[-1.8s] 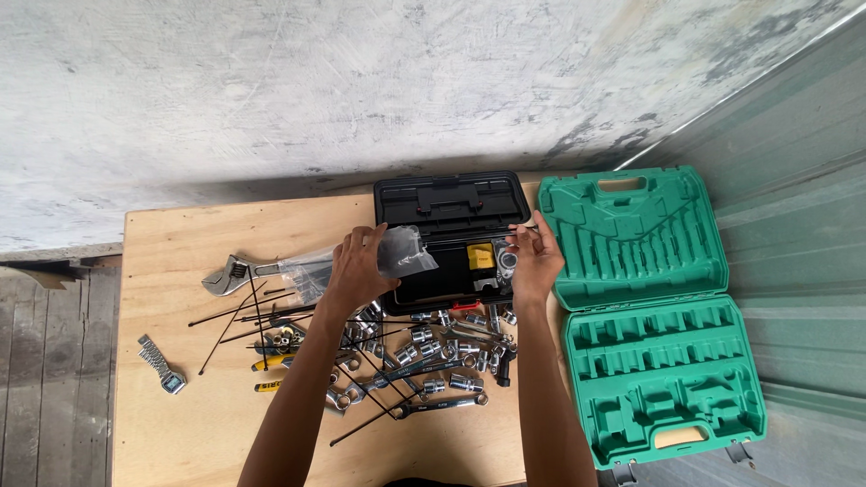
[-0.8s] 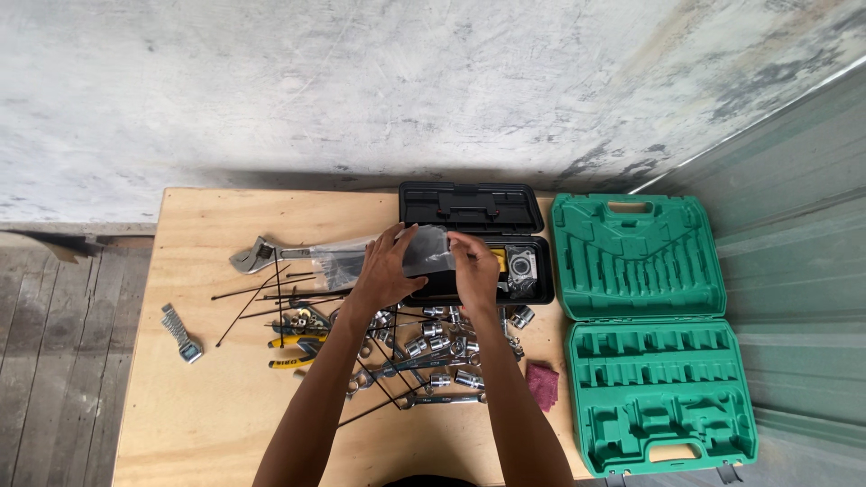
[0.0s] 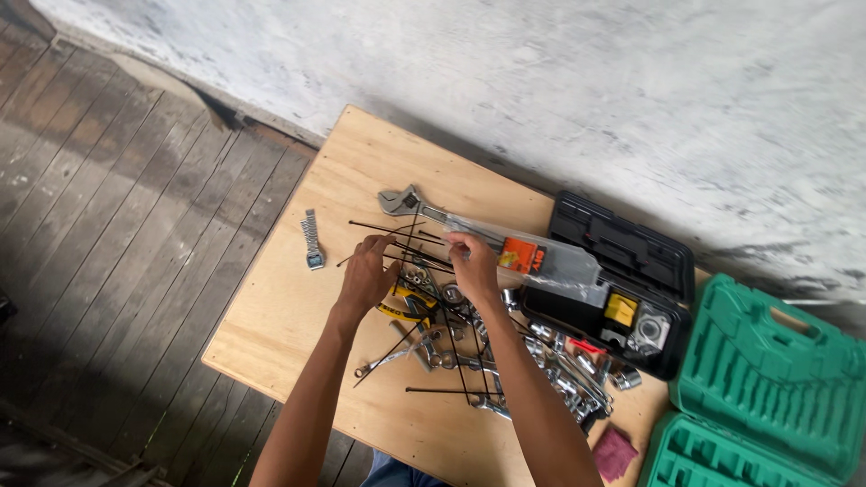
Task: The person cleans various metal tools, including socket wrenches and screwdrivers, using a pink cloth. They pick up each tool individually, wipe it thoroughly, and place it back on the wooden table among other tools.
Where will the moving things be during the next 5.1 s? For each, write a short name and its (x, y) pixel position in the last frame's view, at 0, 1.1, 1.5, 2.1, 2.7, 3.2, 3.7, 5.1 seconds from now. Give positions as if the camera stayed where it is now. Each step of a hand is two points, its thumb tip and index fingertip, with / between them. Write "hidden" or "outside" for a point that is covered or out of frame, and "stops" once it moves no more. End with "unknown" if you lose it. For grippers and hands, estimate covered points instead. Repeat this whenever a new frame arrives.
black cable tie: (398, 234) (484, 254) (598, 326) (654, 419) (666, 457) (640, 461) outside outside
left hand: (398, 264)/(393, 237) (459, 241)/(455, 245) (579, 313)/(579, 306) (600, 383)/(589, 356) (583, 401)/(567, 368) (607, 430)/(595, 397) (594, 431)/(579, 398) (594, 447)/(580, 410)
right hand: (451, 247)/(447, 234) (512, 273)/(507, 259) (677, 366)/(659, 342) (688, 414)/(671, 398) (714, 451)/(695, 430) (652, 445)/(626, 425) outside/(694, 462) outside/(670, 463)

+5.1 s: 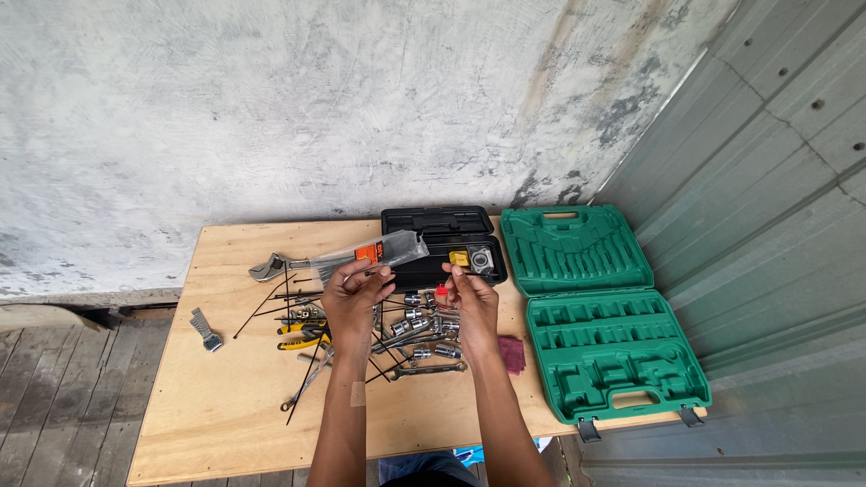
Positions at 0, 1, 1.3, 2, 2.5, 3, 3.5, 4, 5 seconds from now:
black cable tie: (413, 273) (421, 276) (419, 276) (413, 277) (397, 280) (427, 240) (420, 227) (434, 219) hidden
left hand: (383, 271)/(372, 261) (400, 273)/(392, 265) (387, 270)/(381, 264) (401, 276)/(397, 271) (355, 266)/(354, 259) (402, 246)/(406, 240) (407, 235)/(407, 231) (387, 255)/(383, 237) (389, 268)/(384, 228)
right hand: (457, 270)/(442, 270) (455, 274)/(440, 291) (462, 274)/(444, 275) (433, 278)/(420, 275) (439, 289)/(434, 280) (421, 247)/(421, 222) (415, 226)/(413, 223) (475, 204)/(473, 206) (411, 244)/(411, 242)

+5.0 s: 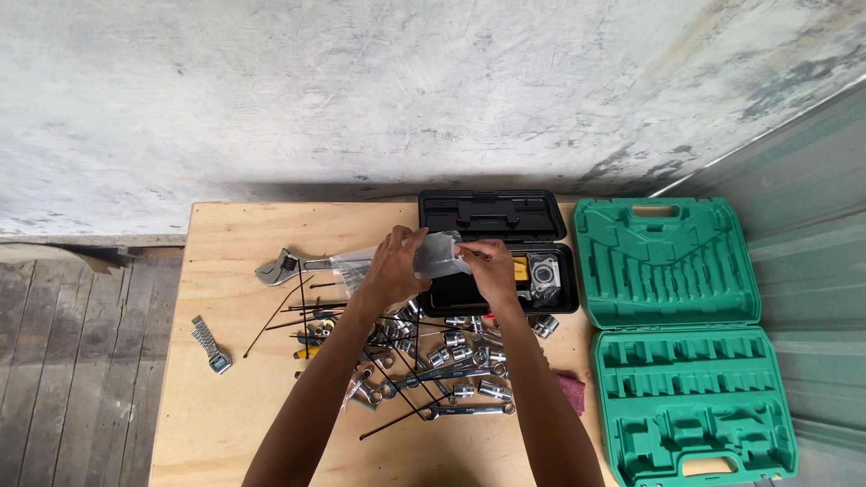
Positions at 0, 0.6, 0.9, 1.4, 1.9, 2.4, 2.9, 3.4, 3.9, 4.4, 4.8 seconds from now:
black cable tie: (303, 308) (303, 308) (303, 300) (302, 286) (274, 314) (394, 343) (492, 370) (486, 372) (480, 386) (478, 406) (484, 421)
left hand: (429, 288)/(423, 231) (408, 289)/(394, 237) (328, 304)/(311, 279) (313, 318)/(303, 329) (261, 325)/(275, 323) (377, 349)/(384, 345) (492, 372)/(498, 365) (430, 371)/(438, 365) (431, 396)/(432, 382) (456, 411)/(442, 389) (442, 421)/(428, 401)
right hand: (459, 253)/(458, 249) (450, 239)/(444, 239) (360, 274)/(356, 272) (314, 315)/(307, 314) (290, 325)/(289, 321) (431, 331)/(413, 327) (513, 367)/(494, 350) (569, 368)/(534, 357) (551, 375)/(518, 356) (537, 403)/(508, 389) (574, 424)/(544, 406)

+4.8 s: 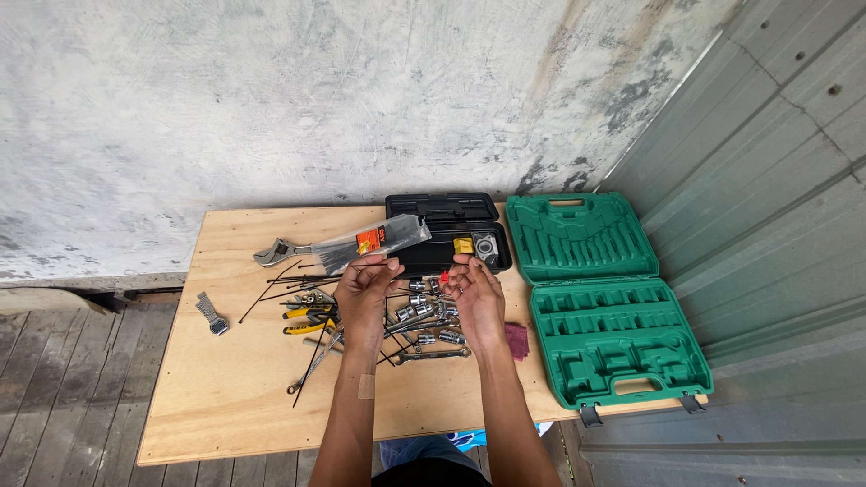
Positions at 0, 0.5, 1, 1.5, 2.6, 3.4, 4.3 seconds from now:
black cable tie: (419, 265) (412, 273) (424, 266) (432, 269) (425, 265) (419, 268) (412, 229)
left hand: (392, 265)/(384, 258) (419, 273)/(414, 264) (394, 267)/(387, 261) (403, 270)/(398, 259) (391, 268)/(383, 252) (388, 267)/(379, 258) (363, 237)/(368, 232)
right hand: (475, 262)/(458, 259) (433, 269)/(417, 264) (486, 260)/(465, 258) (469, 264)/(453, 259) (478, 263)/(465, 257) (448, 267)/(434, 265) (451, 220)/(467, 206)

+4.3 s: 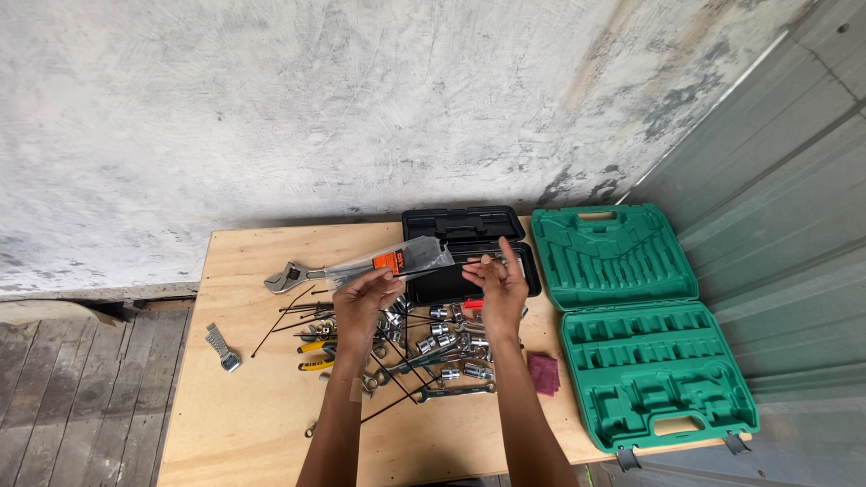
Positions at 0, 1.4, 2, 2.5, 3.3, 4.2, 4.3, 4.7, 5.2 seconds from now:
black cable tie: (440, 266) (439, 238) hidden hidden hidden hidden hidden hidden hidden
black cable tie: (277, 322) (277, 322) (277, 322) (277, 322) (280, 322) (356, 276) (387, 274) (446, 291) (459, 304)
left hand: (386, 277)/(391, 270) (415, 278)/(411, 231) (416, 285)/(404, 239) (306, 305)/(289, 282) (267, 340)/(264, 341) (352, 289)/(350, 280) (372, 290)/(370, 283) (416, 301)/(413, 295) (421, 301)/(420, 298)
right hand: (485, 258)/(500, 239) (451, 234)/(451, 225) (439, 247)/(433, 252) (364, 255)/(362, 251) (296, 317)/(286, 310) (366, 266)/(361, 268) (400, 266)/(394, 268) (496, 288)/(487, 288) (506, 299)/(496, 296)

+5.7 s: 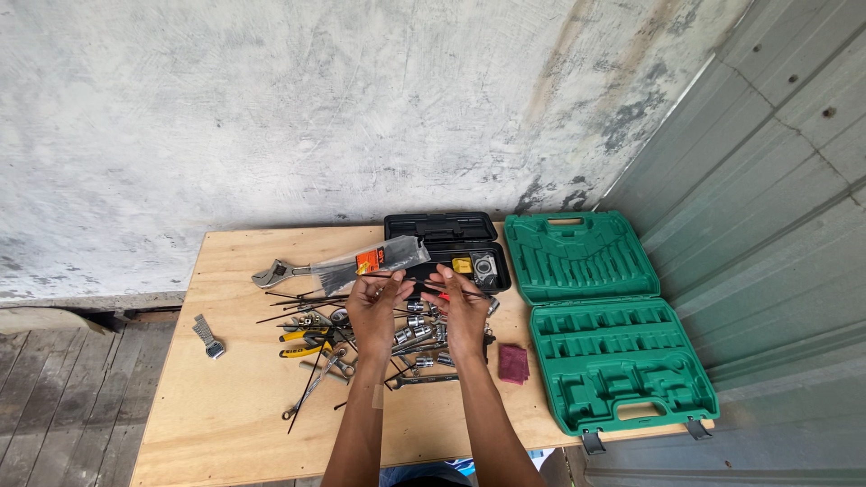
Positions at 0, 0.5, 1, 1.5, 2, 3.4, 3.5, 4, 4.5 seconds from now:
black cable tie: (419, 280) (420, 294) (420, 293) (402, 298) (433, 287) (416, 294) (416, 293) (418, 293) (423, 301)
left hand: (397, 275)/(395, 275) (412, 286)/(399, 280) (384, 285)/(378, 274) (411, 291)/(405, 283) (390, 286)/(385, 278) (402, 288)/(340, 284) (390, 286)/(329, 284) (377, 290)/(357, 271) (410, 292)/(389, 276)
right hand: (449, 272)/(438, 268) (441, 280)/(417, 278) (468, 281)/(448, 275) (426, 292)/(416, 288) (487, 286)/(473, 281) (443, 289)/(430, 284) (457, 285)/(444, 281) (472, 285)/(459, 278) (441, 291)/(427, 284)

